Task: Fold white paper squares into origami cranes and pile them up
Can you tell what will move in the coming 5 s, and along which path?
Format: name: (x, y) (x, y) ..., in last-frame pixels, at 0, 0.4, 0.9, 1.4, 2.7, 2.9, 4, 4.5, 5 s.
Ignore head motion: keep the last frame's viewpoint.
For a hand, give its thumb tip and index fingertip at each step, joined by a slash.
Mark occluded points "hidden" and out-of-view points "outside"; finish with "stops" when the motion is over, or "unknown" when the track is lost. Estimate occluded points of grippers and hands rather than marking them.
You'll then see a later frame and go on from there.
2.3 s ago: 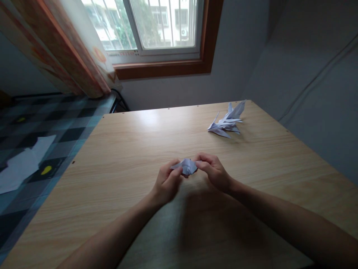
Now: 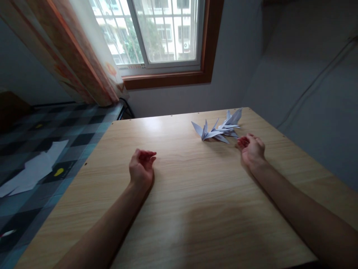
white origami paper crane: (206, 133) (206, 133) (206, 133) (206, 133) (189, 149) (190, 149) (183, 161) (189, 151) (187, 150)
left hand: (139, 148)/(144, 153) (155, 196)/(159, 151) unknown
right hand: (246, 131)/(249, 135) (231, 192)/(221, 151) (224, 219)/(203, 175) (215, 195)/(205, 167) (192, 160)/(189, 151) (191, 162)/(195, 155) (188, 168)/(184, 156) (191, 161)/(192, 155) (188, 161)/(192, 156)

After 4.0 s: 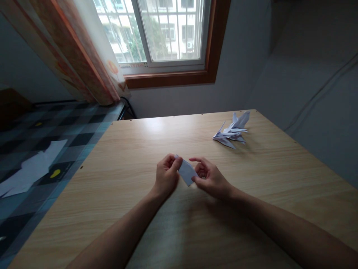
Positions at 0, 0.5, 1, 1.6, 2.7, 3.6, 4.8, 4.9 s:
white origami paper crane: (187, 171) (194, 159) (192, 158) (195, 154) (196, 157) (192, 157) (195, 166) (195, 165)
left hand: (181, 159)/(179, 162) (197, 174)/(192, 171) (193, 169)/(189, 167) (192, 170)/(192, 163) (196, 171)/(192, 170) (191, 168)/(186, 167) (192, 169)/(191, 167) (193, 171)/(188, 166)
right hand: (193, 179)/(188, 165) (196, 170)/(198, 164) (193, 172)/(197, 164) (199, 164)/(205, 159) (194, 174)/(198, 166) (196, 168)/(203, 164) (196, 168)/(196, 166) (196, 169)/(200, 162)

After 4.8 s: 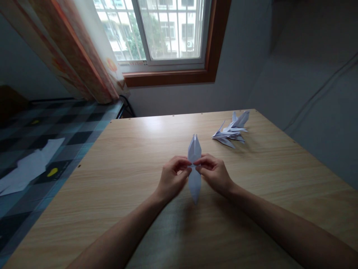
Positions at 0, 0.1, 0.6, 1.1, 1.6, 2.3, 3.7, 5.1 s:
right hand: (195, 167)/(195, 165) (195, 167)/(199, 161) (198, 164)/(198, 165) (193, 169)/(195, 164) (198, 163)/(198, 167) (197, 173)/(202, 173) (198, 166)/(196, 164) (202, 169)/(195, 167)

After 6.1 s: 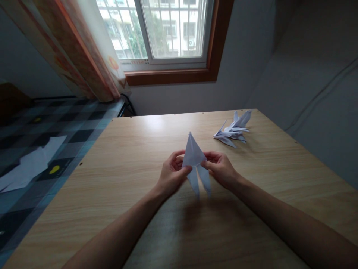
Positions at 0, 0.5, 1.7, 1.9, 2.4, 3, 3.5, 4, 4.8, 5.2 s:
white origami paper crane: (195, 161) (199, 169) (195, 170) (195, 170) (193, 169) (193, 170) (193, 169) (192, 168) (195, 165) (198, 166)
left hand: (193, 168)/(188, 153) (183, 163)/(189, 164) (190, 174)/(194, 160) (191, 172)/(191, 159) (191, 169)/(189, 160) (192, 167)/(188, 170) (192, 167)/(189, 168) (184, 163)/(189, 157) (191, 168)/(195, 161) (191, 173)/(200, 172)
right hand: (200, 164)/(197, 157) (208, 161)/(203, 166) (202, 174)/(192, 158) (203, 175)/(191, 157) (197, 171)/(193, 162) (196, 175)/(195, 166) (196, 177)/(201, 169) (197, 172)/(201, 168) (205, 156)/(204, 144) (210, 157)/(203, 150)

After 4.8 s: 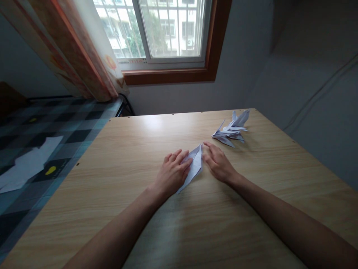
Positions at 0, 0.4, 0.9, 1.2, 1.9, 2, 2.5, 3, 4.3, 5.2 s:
white origami paper crane: (193, 164) (196, 165) (196, 162) (195, 164) (192, 162) (191, 162) (190, 155) (190, 161) (193, 161) (189, 161)
left hand: (189, 168)/(193, 161) (189, 173)/(198, 172) (189, 174)/(195, 170) (192, 175)/(194, 161) (187, 169)/(187, 165) (184, 162)/(184, 163) (183, 160)/(179, 158) (186, 159)/(186, 161) (190, 167)/(189, 154) (183, 156)/(182, 158)
right hand: (203, 155)/(202, 144) (208, 157)/(201, 150) (210, 154)/(203, 151) (204, 160)/(198, 159) (209, 151)/(208, 147) (209, 149)/(208, 145) (189, 169)/(190, 157) (193, 166)/(192, 158) (201, 160)/(198, 150) (198, 163)/(195, 158)

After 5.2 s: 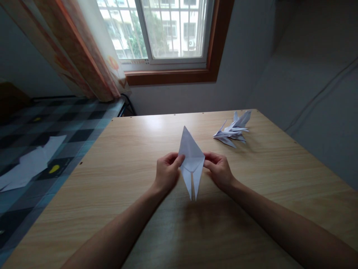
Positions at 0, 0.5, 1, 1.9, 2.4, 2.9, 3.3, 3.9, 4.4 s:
white origami paper crane: (191, 161) (197, 161) (199, 163) (197, 163) (198, 163) (195, 161) (193, 164) (192, 158) (194, 162)
left hand: (185, 156)/(184, 158) (195, 169)/(193, 162) (199, 170)/(194, 166) (191, 163)/(186, 161) (190, 167)/(191, 155) (189, 161)/(188, 158) (187, 159)/(177, 160) (188, 162)/(187, 152) (181, 156)/(188, 167)
right hand: (200, 162)/(198, 158) (195, 167)/(203, 151) (199, 167)/(204, 163) (201, 166)/(201, 151) (205, 157)/(204, 155) (208, 160)/(201, 154) (201, 159)/(208, 156) (198, 171)/(197, 147) (199, 161)/(203, 162)

